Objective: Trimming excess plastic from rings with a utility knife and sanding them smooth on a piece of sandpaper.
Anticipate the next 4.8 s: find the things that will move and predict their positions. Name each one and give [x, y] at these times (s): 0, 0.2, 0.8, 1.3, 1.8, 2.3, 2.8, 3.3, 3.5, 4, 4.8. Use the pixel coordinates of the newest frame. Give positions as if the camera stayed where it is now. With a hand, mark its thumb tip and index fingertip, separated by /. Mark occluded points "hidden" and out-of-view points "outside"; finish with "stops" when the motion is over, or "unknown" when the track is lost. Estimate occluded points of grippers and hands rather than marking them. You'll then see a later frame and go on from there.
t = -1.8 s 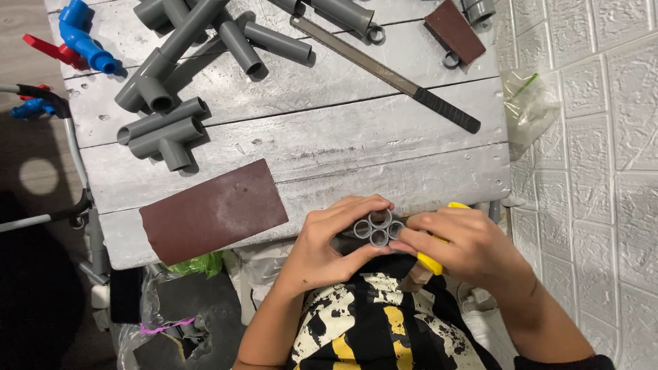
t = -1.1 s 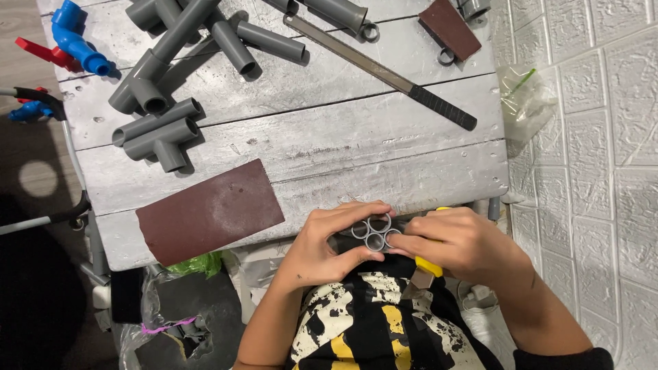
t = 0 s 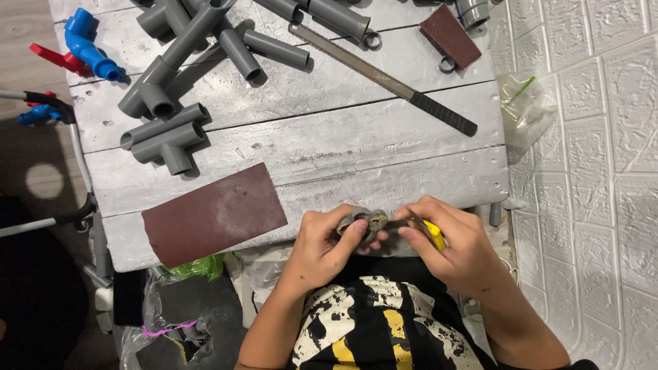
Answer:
cluster of gray plastic rings: [366, 224] [368, 225] [367, 219] [358, 220] [371, 225] [367, 231] [370, 237] [368, 235] [368, 225] [372, 206] [373, 210]
yellow utility knife: [434, 235] [434, 234] [414, 226] [476, 239] [438, 255] [423, 251] [420, 255] [422, 256] [431, 241] [431, 229] [422, 230]
left hand: [365, 224]/[375, 229] [367, 225]/[371, 233] [372, 221]/[367, 232] [355, 211]/[354, 230] [371, 220]/[384, 217] [366, 220]/[380, 225] [369, 228]/[374, 236] [367, 229]/[374, 235] [364, 217]/[378, 213] [372, 231]/[360, 217] [366, 235]/[360, 228]
right hand: [401, 229]/[395, 218] [392, 228]/[387, 212] [381, 217]/[382, 223] [436, 229]/[432, 220] [404, 248]/[394, 237] [398, 236]/[373, 237] [389, 245]/[394, 256] [390, 250]/[386, 250] [386, 240]/[386, 233] [382, 232]/[392, 222] [382, 239]/[392, 223]

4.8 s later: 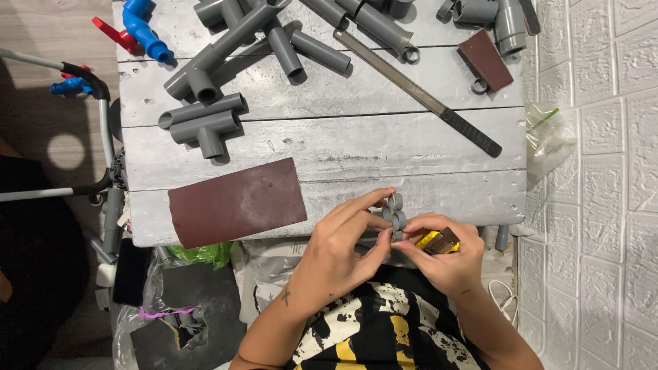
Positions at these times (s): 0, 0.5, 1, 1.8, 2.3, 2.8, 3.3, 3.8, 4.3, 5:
cluster of gray plastic rings: [394, 217] [469, 251] [455, 237] [446, 235] [442, 242] [423, 246] [421, 242] [406, 229] [411, 227] [407, 234]
yellow utility knife: [437, 243] [501, 279] [493, 267] [481, 267] [484, 273] [468, 262] [459, 251] [521, 250] [464, 254] [440, 245]
left hand: [389, 239]/[383, 231] [433, 249]/[449, 242] [451, 261]/[445, 248] [400, 228]/[400, 224] [404, 249]/[437, 188] [423, 266]/[433, 221] [422, 254]/[426, 220] [408, 242]/[407, 208] [415, 248]/[421, 208] [405, 246]/[425, 213]
right hand: [396, 247]/[408, 232] [473, 280]/[496, 262] [457, 268]/[480, 253] [449, 266]/[473, 242] [463, 272]/[477, 249] [444, 266]/[456, 239] [425, 271]/[446, 236] [477, 241]/[472, 231] [424, 242]/[431, 223] [432, 253]/[426, 226]

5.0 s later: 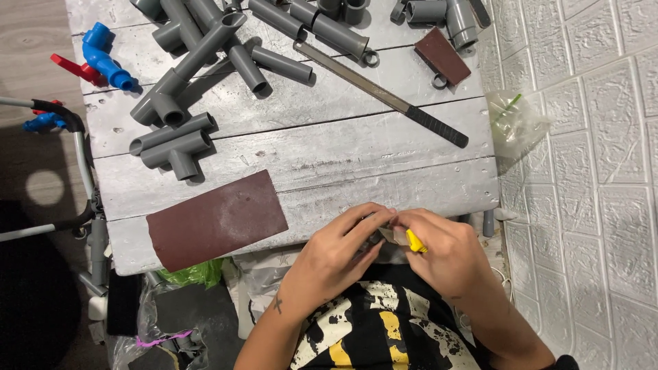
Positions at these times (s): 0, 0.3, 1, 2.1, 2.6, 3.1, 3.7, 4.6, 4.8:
cluster of gray plastic rings: [378, 233] [371, 225] [371, 221] [364, 212] [364, 210] [356, 219] [356, 225] [358, 231] [358, 233]
yellow utility knife: [413, 241] [506, 234] [410, 251] [434, 235] [415, 214] [420, 241] [412, 236] stops
left hand: [377, 245]/[390, 211] [376, 240]/[373, 204] [375, 238]/[378, 207] [373, 226]/[343, 189] [371, 220]/[350, 193] [343, 218]/[363, 212] [345, 225]/[359, 218] stops
right hand: [407, 249]/[397, 223] [488, 234]/[479, 212] [389, 230]/[388, 223] [393, 222]/[392, 211] [393, 212]/[392, 218] [379, 248]/[390, 220] [371, 235]/[384, 220] [370, 254]/[388, 231] [372, 256]/[389, 232]

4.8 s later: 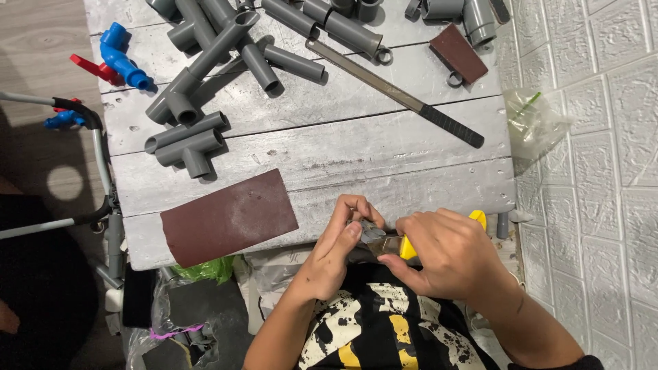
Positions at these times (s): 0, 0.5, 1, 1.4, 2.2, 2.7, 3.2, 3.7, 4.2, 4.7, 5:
cluster of gray plastic rings: [369, 232] [367, 231] [358, 211] [363, 207] [361, 220] [366, 221] [398, 244] [385, 236] [381, 252] [376, 246] [377, 239]
yellow utility knife: [426, 239] [423, 237] [424, 181] stops
left hand: [356, 220]/[369, 218] [352, 226]/[365, 215] [369, 224]/[309, 181] [371, 233]/[345, 192] [338, 213]/[339, 198] [351, 208]/[349, 207] [375, 231]/[392, 215] [381, 242]/[380, 236] [383, 289]/[374, 226] [387, 277]/[365, 239] [372, 258]/[363, 232]
right hand: [382, 256]/[400, 232] [379, 248]/[395, 231] [387, 185]/[393, 162] [378, 213]/[372, 201] [383, 215]/[375, 202] [384, 217]/[377, 205] [423, 245]/[416, 228] [403, 249]/[403, 228] [397, 285]/[406, 265] [386, 264]/[389, 256] [396, 248]/[397, 239]

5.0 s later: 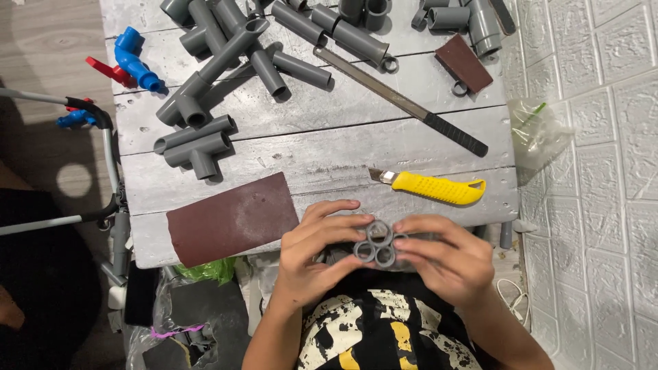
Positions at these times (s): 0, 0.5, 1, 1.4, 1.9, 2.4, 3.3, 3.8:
cluster of gray plastic rings: [378, 245] [377, 247] [370, 249] [365, 232] [361, 231] [359, 221] [364, 231] [371, 237]
yellow utility knife: [430, 186] [430, 186] [430, 186] [430, 186] [426, 182] [419, 244] hidden hidden
left hand: [373, 264]/[364, 238] [373, 266]/[354, 253] [364, 263]/[337, 235] [364, 243]/[349, 199] [371, 255]/[344, 212] [364, 245]/[351, 202] [367, 254]/[370, 209] [369, 256]/[376, 217]
right hand: [397, 254]/[398, 245] [391, 250]/[393, 245] [384, 254]/[385, 246] [382, 238]/[381, 235] [417, 191]/[421, 162] [403, 252]/[397, 221] [390, 254]/[389, 248] [393, 256]/[385, 247]

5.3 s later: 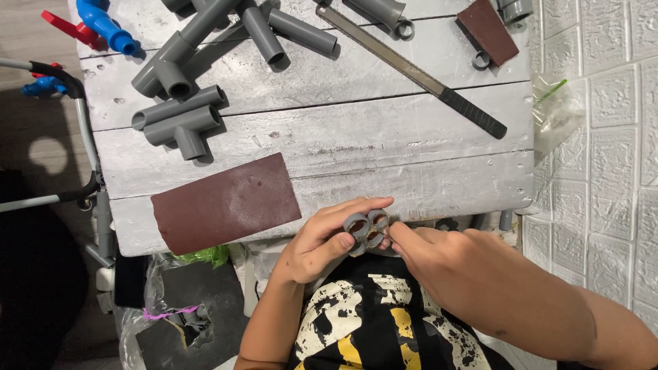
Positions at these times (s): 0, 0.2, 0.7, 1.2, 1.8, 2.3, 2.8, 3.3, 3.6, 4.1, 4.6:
cluster of gray plastic rings: [366, 231] [365, 231] [366, 230] [368, 228] [398, 279] [417, 291] [381, 240] [380, 238] [381, 240] [373, 236] [376, 241]
yellow utility knife: hidden hidden hidden hidden [435, 230] [449, 248] hidden hidden hidden [484, 317] [483, 312]
left hand: [356, 240]/[387, 204] [356, 242]/[387, 204] [363, 245]/[388, 206] [366, 241]/[389, 203] [396, 304]/[409, 249] [417, 317]/[430, 265] [380, 275]/[392, 207] [383, 275]/[388, 205] [382, 277]/[390, 209] [372, 273]/[380, 207] [381, 254]/[379, 219]
right hand: [419, 268]/[408, 252] [419, 265]/[414, 256] [425, 269]/[407, 245] [429, 262]/[406, 235] [407, 250]/[414, 236] [421, 262]/[418, 258] [428, 272]/[419, 251] [425, 268]/[406, 232] [424, 274]/[409, 253] [410, 270]/[391, 248] [405, 252]/[408, 282]

